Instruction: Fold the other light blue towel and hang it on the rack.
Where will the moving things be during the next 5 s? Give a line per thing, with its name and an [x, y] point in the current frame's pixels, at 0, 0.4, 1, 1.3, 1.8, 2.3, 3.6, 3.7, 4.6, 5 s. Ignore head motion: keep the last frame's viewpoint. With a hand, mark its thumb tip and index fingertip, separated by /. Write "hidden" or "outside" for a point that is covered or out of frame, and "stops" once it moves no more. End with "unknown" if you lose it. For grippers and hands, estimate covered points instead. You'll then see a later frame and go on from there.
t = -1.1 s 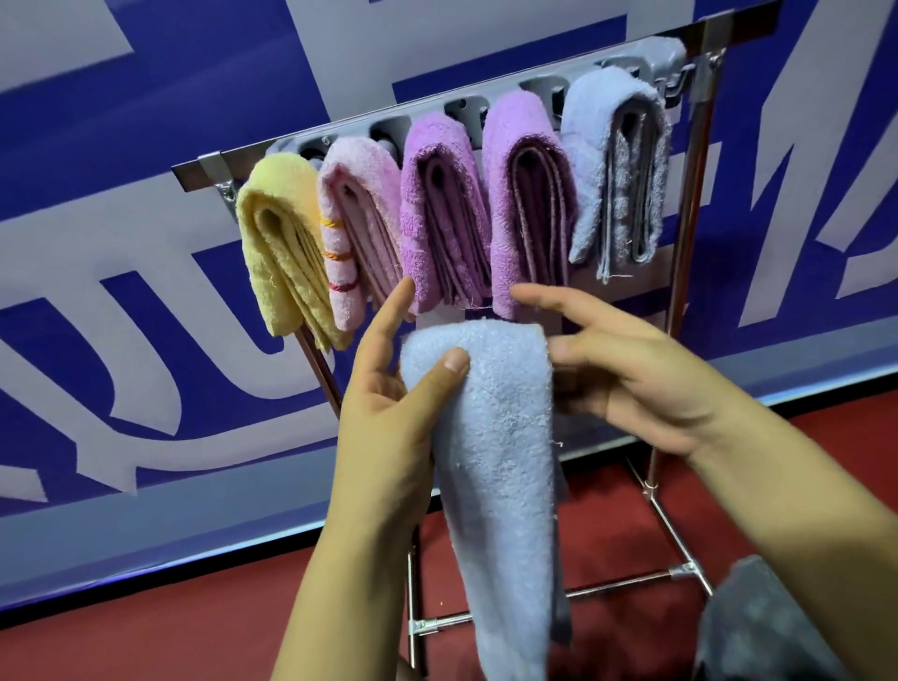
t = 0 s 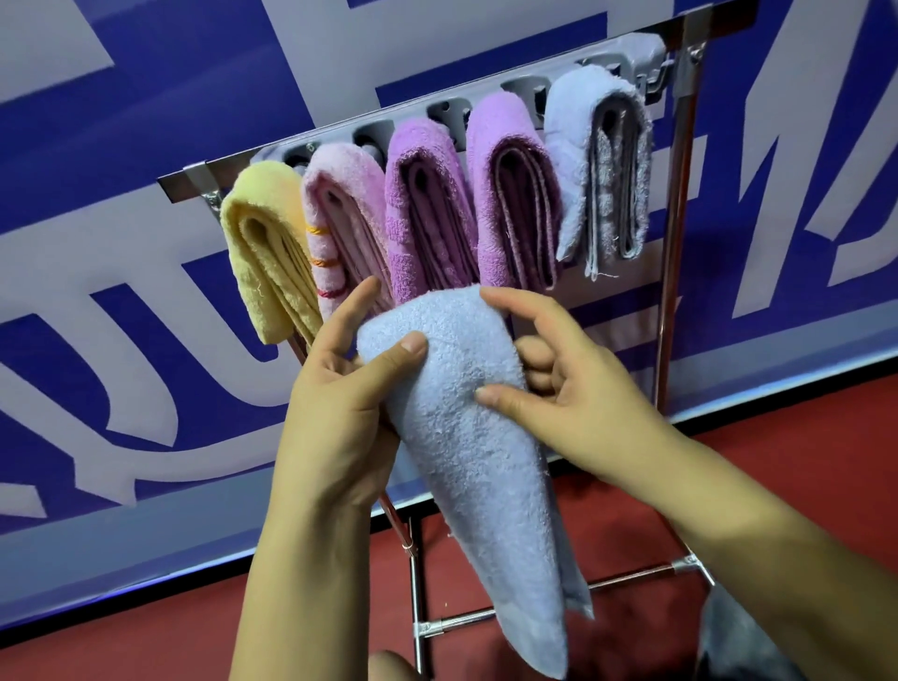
light blue towel: [477, 456] [496, 437] [502, 463] [507, 424] [517, 450] [503, 432] [728, 322] [748, 297] [662, 38] [679, 30]
left hand: [427, 344]/[392, 274] [445, 326]/[401, 270] [453, 336]/[401, 262] [468, 353]/[403, 238] [443, 330]/[406, 248] [482, 360]/[426, 235] [702, 127]/[699, 112] [717, 95]/[697, 90] [699, 2]/[620, 63] [752, 23]/[627, 10]
right hand: [473, 398]/[477, 295] [491, 316]/[493, 218] [495, 313]/[471, 232] [502, 332]/[490, 224] [506, 322]/[545, 162] [507, 329]/[492, 246] [722, 131]/[733, 127] [741, 90]/[750, 92] outside outside

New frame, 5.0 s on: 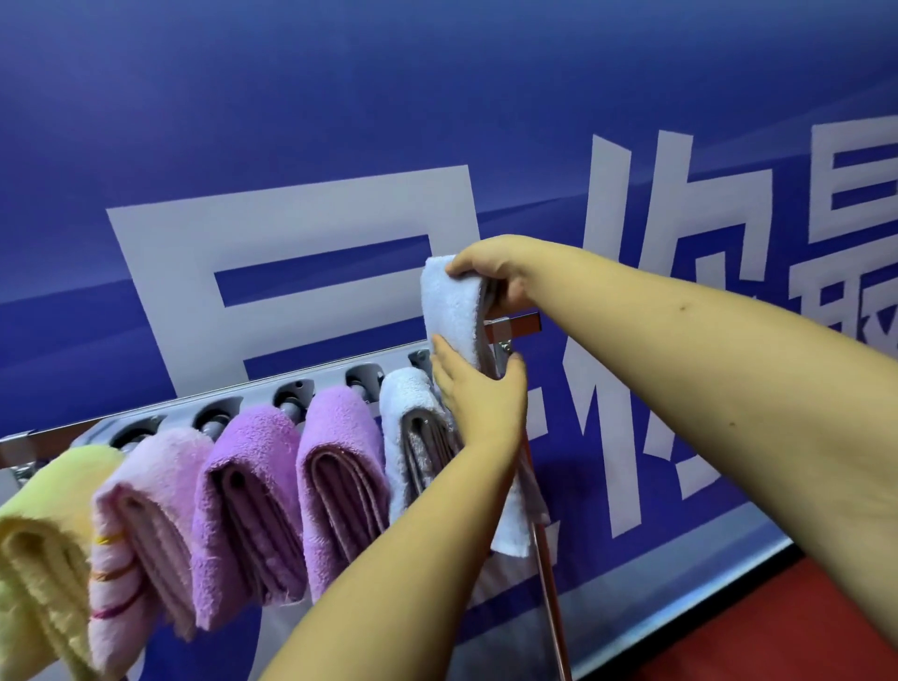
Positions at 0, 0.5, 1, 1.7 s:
light blue towel: [470, 351] [507, 345] [490, 424] [502, 444]
left hand: [515, 353]/[434, 333] [489, 365]/[492, 315] [473, 367]/[465, 344] [507, 372]/[498, 369]
right hand: [447, 274]/[460, 288] [551, 294]/[551, 304] [532, 442]/[526, 439] [523, 471]/[518, 475]

